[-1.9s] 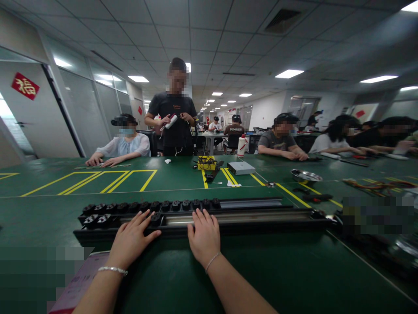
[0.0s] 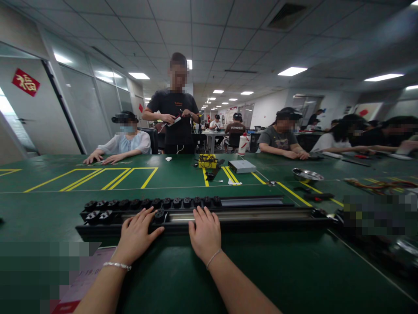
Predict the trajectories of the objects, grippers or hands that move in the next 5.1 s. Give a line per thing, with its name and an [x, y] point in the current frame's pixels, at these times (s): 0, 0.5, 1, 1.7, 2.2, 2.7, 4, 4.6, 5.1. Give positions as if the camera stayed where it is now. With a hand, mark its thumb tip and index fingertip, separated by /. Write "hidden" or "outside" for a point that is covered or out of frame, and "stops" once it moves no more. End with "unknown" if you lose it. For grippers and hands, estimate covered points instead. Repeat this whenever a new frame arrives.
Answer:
small black slider block with silver top: [160, 216] [161, 217] [161, 216] [163, 216] [164, 216] [165, 215] [168, 216] stops
left hand: [160, 226]/[156, 213] [161, 227]/[156, 217] [161, 226]/[158, 209] [162, 227]/[160, 210] [163, 227]/[161, 209] [163, 228]/[162, 211] [165, 228]/[163, 217] stops

